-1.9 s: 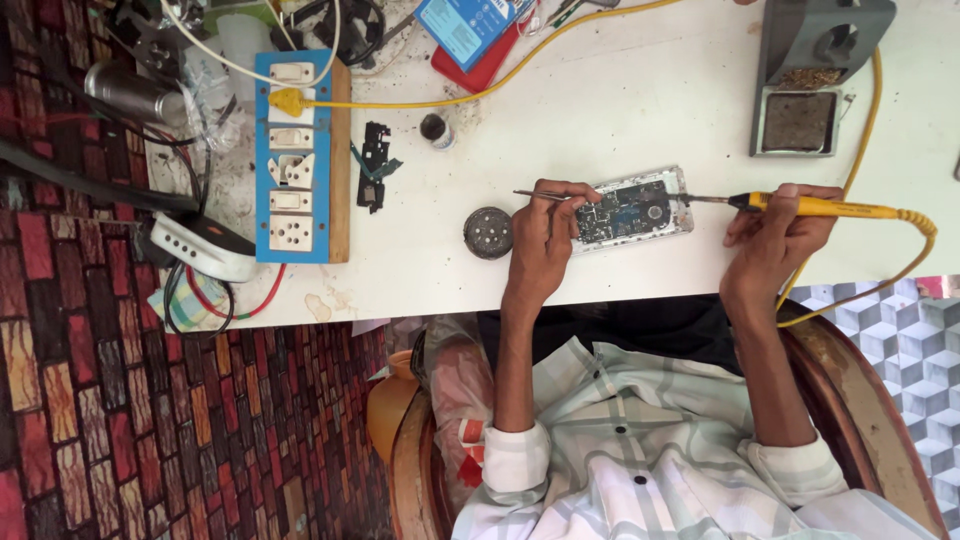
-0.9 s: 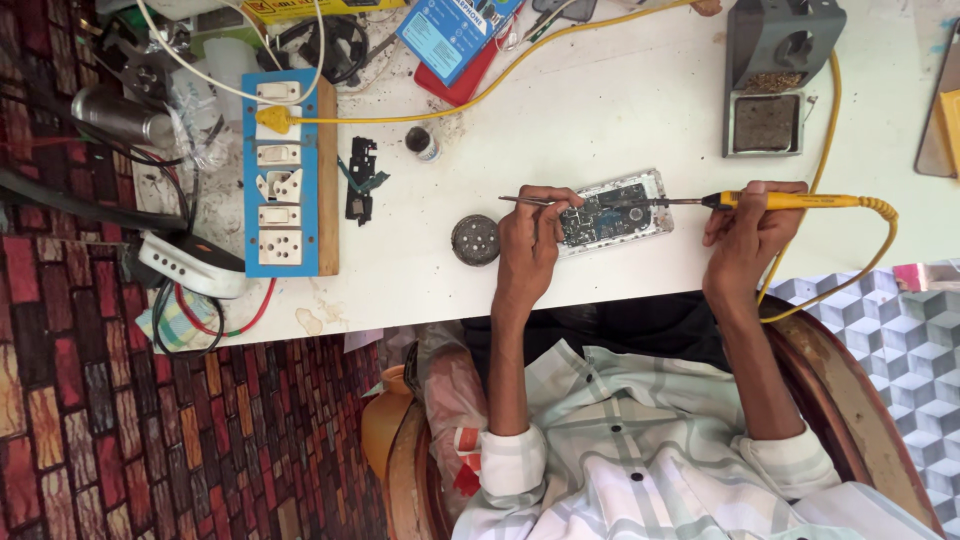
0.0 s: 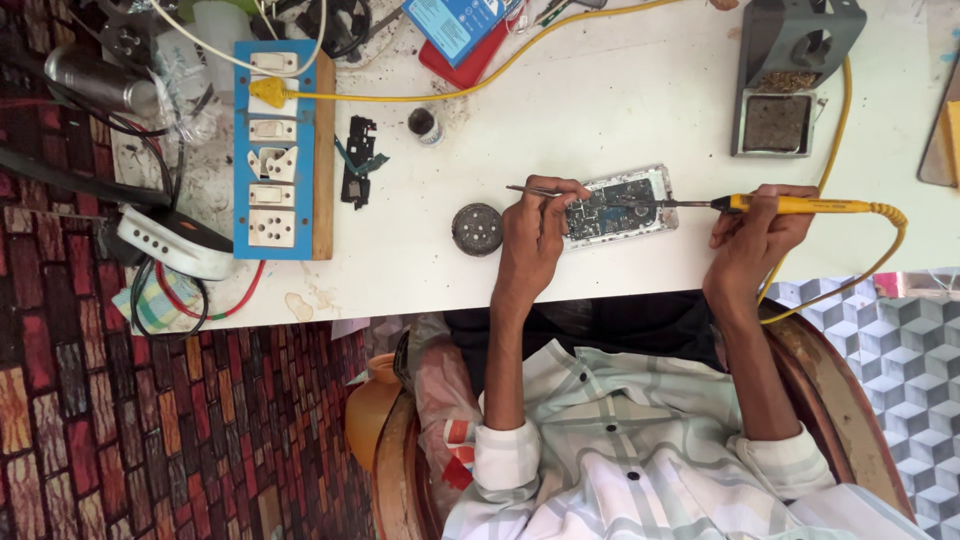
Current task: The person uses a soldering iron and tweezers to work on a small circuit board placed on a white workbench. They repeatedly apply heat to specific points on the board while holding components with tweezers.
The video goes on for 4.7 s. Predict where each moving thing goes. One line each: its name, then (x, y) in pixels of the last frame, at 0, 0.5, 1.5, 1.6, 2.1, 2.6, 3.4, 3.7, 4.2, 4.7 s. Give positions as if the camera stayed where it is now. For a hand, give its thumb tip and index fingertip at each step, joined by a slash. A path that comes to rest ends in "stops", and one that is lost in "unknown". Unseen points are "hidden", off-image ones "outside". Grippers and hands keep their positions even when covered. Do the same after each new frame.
yellow soldering iron: (761, 204) (756, 202) (778, 194) (789, 186) (779, 183) (787, 185) (785, 187) (789, 188) (783, 193) (777, 189)
metal tweezers: (540, 192) (540, 189) (542, 189) (541, 188) (538, 173) (553, 151) (536, 175) (545, 182) (559, 177) (566, 184)
opened phone with circuit board: (615, 208) (615, 208) (615, 208) (615, 208) (616, 199) (624, 192) (630, 197) stops
left hand: (563, 192)/(571, 190) (563, 188)/(570, 188) (564, 191)/(571, 193) (563, 190)/(570, 190) (565, 175)/(574, 177) (582, 157)/(590, 161) (558, 168)/(575, 172) (566, 179)/(583, 183) (571, 177)/(585, 180) (580, 184)/(590, 187)
right hand: (773, 185)/(765, 199) (763, 185)/(762, 194) (805, 175)/(782, 188) (812, 162)/(790, 185) (798, 162)/(783, 175) (813, 162)/(788, 177) (808, 157)/(787, 183) (808, 162)/(790, 185) (801, 167)/(785, 191) (790, 164)/(778, 186)

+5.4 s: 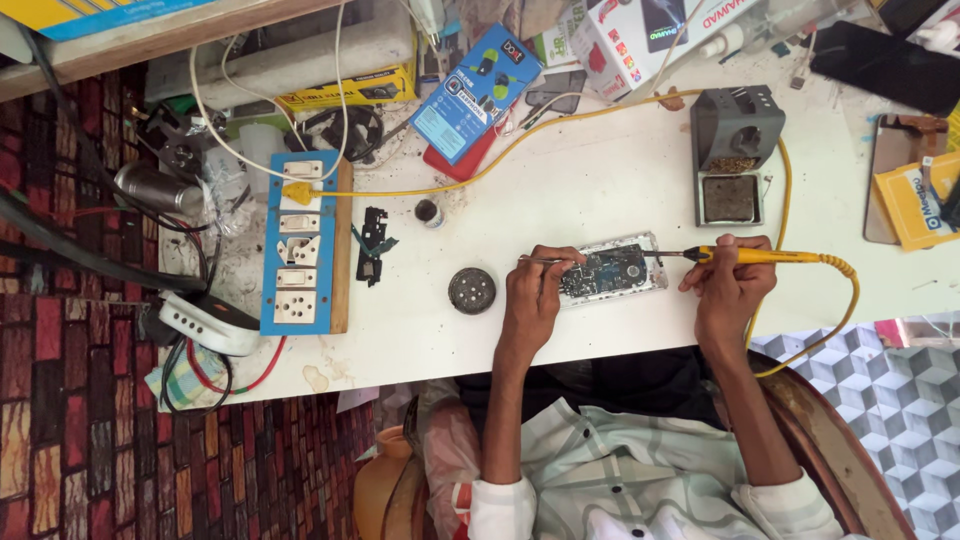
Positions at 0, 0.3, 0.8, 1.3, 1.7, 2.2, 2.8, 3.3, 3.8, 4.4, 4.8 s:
yellow soldering iron: (725, 255) (731, 256) (728, 255) (722, 253) (722, 252) (721, 253) (735, 256) (711, 245) (730, 252) (752, 259) (743, 263)
metal tweezers: (546, 261) (545, 260) (545, 260) (543, 260) (543, 260) (543, 263) (542, 262) (541, 259) (540, 257) (532, 243) (531, 243)
left hand: (561, 258)/(571, 263) (561, 258)/(569, 262) (561, 259)/(574, 263) (559, 259)/(567, 262) (559, 258)/(568, 266) (556, 262)/(570, 270) (555, 258)/(567, 263) (555, 257)/(563, 262) (555, 256)/(565, 263) (550, 239)/(563, 248) (550, 240)/(561, 245)
right hand: (728, 234)/(725, 251) (736, 236)/(733, 253) (732, 236)/(728, 249) (725, 231)/(723, 249) (725, 231)/(719, 246) (725, 232)/(719, 246) (733, 235)/(735, 251) (699, 223)/(698, 240) (739, 231)/(729, 244) (762, 241)/(750, 256) (754, 242)/(743, 257)

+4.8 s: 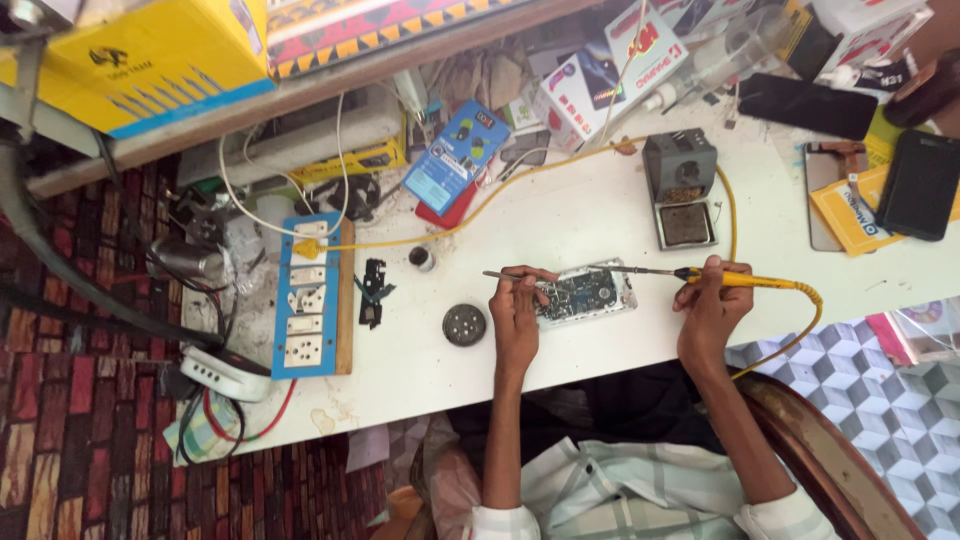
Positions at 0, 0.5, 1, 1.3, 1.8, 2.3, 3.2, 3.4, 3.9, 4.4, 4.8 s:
yellow soldering iron: (711, 278) (704, 275) (696, 274) (694, 275) (691, 278) (699, 278) stops
metal tweezers: (513, 276) (514, 282) (523, 288) stops
left hand: (529, 272)/(541, 276) (528, 279)/(541, 281) (535, 285)/(548, 288) (536, 285)/(553, 290) stops
right hand: (716, 258)/(711, 272) (706, 254)/(706, 273) (694, 254)/(695, 272) (690, 257)/(692, 273) (688, 258)/(690, 271) (695, 261)/(700, 276) stops

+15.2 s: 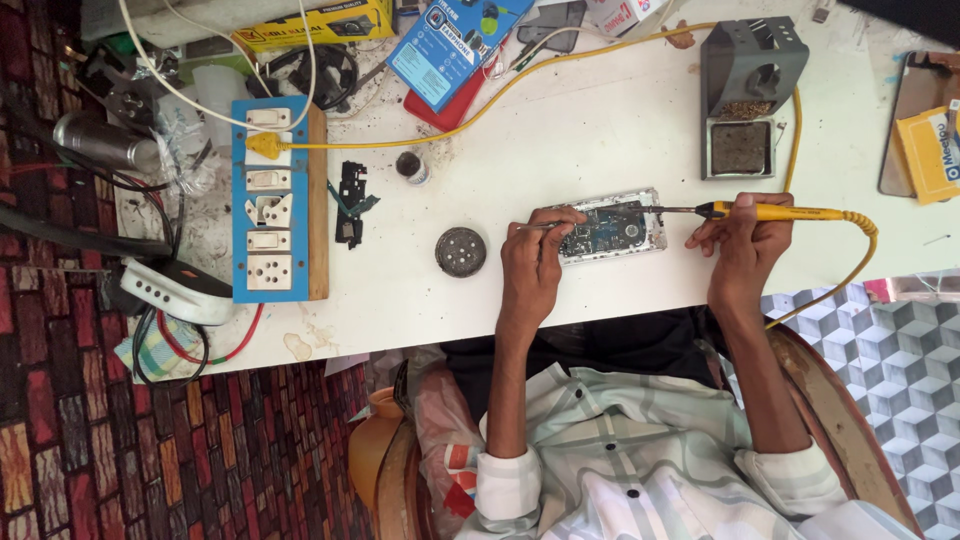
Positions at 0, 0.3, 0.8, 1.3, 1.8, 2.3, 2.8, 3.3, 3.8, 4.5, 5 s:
yellow soldering iron: (742, 212) (739, 212) (753, 223) (762, 220) (749, 223) (731, 216) (728, 217) (725, 215) (722, 213) (736, 217) (728, 214)
left hand: (562, 220)/(573, 235) (561, 221)/(576, 234) (551, 224)/(561, 229) (547, 229)/(555, 225) (555, 218)/(562, 215) (556, 220)/(565, 230) stops
right hand: (750, 194)/(745, 207) (745, 194)/(743, 206) (766, 202)/(754, 219) (779, 203)/(766, 218) (755, 201)/(749, 217) (734, 195)/(737, 209) (732, 197)/(734, 210) (729, 195)/(730, 211) (726, 193)/(723, 209) (740, 199)/(741, 211) (732, 195)/(732, 208)

